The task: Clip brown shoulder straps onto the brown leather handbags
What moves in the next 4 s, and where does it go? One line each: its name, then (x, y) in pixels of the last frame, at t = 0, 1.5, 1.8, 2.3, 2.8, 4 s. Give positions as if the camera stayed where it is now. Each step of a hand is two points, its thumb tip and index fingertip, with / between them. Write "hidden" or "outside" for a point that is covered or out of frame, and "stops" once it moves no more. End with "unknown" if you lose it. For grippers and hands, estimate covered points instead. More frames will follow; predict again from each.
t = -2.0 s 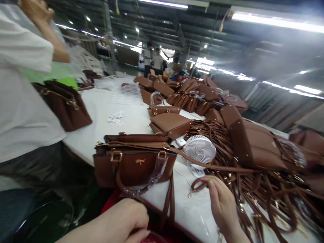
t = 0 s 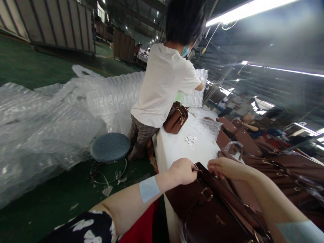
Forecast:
brown leather handbag: (213, 208) (210, 207) (208, 210) (207, 212) (208, 214) (217, 215)
brown shoulder strap: (223, 189) (214, 190) (216, 192) (220, 195) (218, 196) outside
left hand: (196, 173)/(197, 176) (188, 166)/(192, 166) (188, 166)/(186, 167) (198, 160)/(197, 165) (204, 166)/(201, 167) (207, 169)/(206, 164)
right hand: (211, 168)/(212, 175) (196, 168)/(196, 174) (193, 165)/(192, 168) (203, 169)/(201, 168) (204, 172)/(201, 172) (250, 193)/(242, 186)

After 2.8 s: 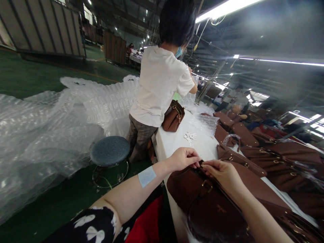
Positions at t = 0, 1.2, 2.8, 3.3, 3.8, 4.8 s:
brown leather handbag: (210, 204) (216, 204) (216, 211) stops
brown shoulder strap: (218, 186) (275, 235) outside outside outside outside
left hand: (203, 160)/(200, 161) (205, 162)/(205, 158) (185, 232)/(179, 219) outside outside outside/(273, 239)
right hand: (203, 165)/(201, 166) (247, 181)/(240, 174) outside outside outside outside

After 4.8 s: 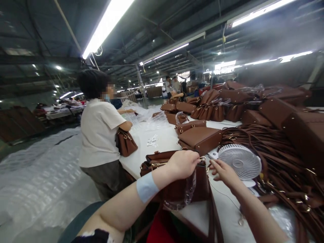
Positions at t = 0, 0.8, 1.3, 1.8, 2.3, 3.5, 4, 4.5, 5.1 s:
brown leather handbag: (175, 184) (175, 184) (175, 184) (171, 177) (168, 179) hidden hidden hidden hidden
brown shoulder strap: (212, 202) (212, 197) (180, 207) (149, 216) (122, 224) hidden hidden hidden hidden
brown leather handbag: (200, 139) (200, 139) (200, 139) (200, 139) (200, 139) (200, 139) (200, 139) (200, 139) (192, 140)
left hand: (199, 161)/(196, 163) (205, 162)/(201, 162) (209, 170)/(208, 171) unknown
right hand: (208, 161)/(208, 164) (207, 164)/(204, 165) (208, 163)/(209, 166) (186, 154)/(190, 152) (181, 161)/(186, 164) unknown

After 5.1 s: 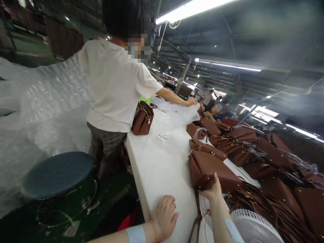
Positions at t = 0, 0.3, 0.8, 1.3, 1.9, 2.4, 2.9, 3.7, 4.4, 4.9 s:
brown leather handbag: (212, 172) (212, 171) (195, 166) (164, 180) (175, 192) (181, 198) stops
left hand: (176, 214)/(176, 210) (175, 210)/(176, 204) (194, 169)/(186, 158) (209, 219)/(207, 206) (153, 160)/(151, 150) unknown
right hand: (212, 172)/(206, 175) (212, 182)/(213, 184) (207, 180)/(204, 177) (199, 191)/(196, 176) (212, 201)/(212, 190) (221, 242)/(231, 225) outside outside outside (197, 229)/(179, 219)

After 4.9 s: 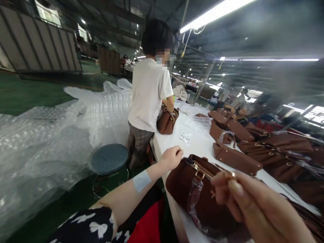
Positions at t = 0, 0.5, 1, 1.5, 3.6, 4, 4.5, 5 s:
brown leather handbag: (202, 196) (198, 190) (197, 191) (197, 192) (212, 200) stops
brown shoulder strap: (223, 186) (204, 172) (187, 159) (189, 163) outside stops
right hand: (230, 190)/(214, 186) (188, 151)/(190, 160) (185, 153)/(187, 162) (186, 157)/(189, 165) outside unknown

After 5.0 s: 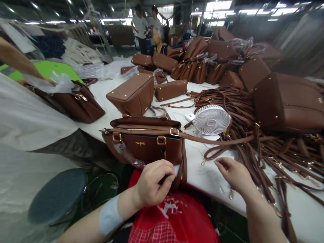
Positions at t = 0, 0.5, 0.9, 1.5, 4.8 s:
brown shoulder strap: (197, 140) (197, 140) (197, 140) (197, 140) (146, 125)
left hand: (171, 177)/(175, 178) (188, 194)/(187, 189) (190, 195)/(189, 190) (193, 199)/(195, 191) outside/(14, 171)
right hand: (216, 163)/(215, 163) (232, 182)/(232, 181) (228, 184)/(227, 188) (223, 196)/(225, 200) (89, 127)/(99, 128)

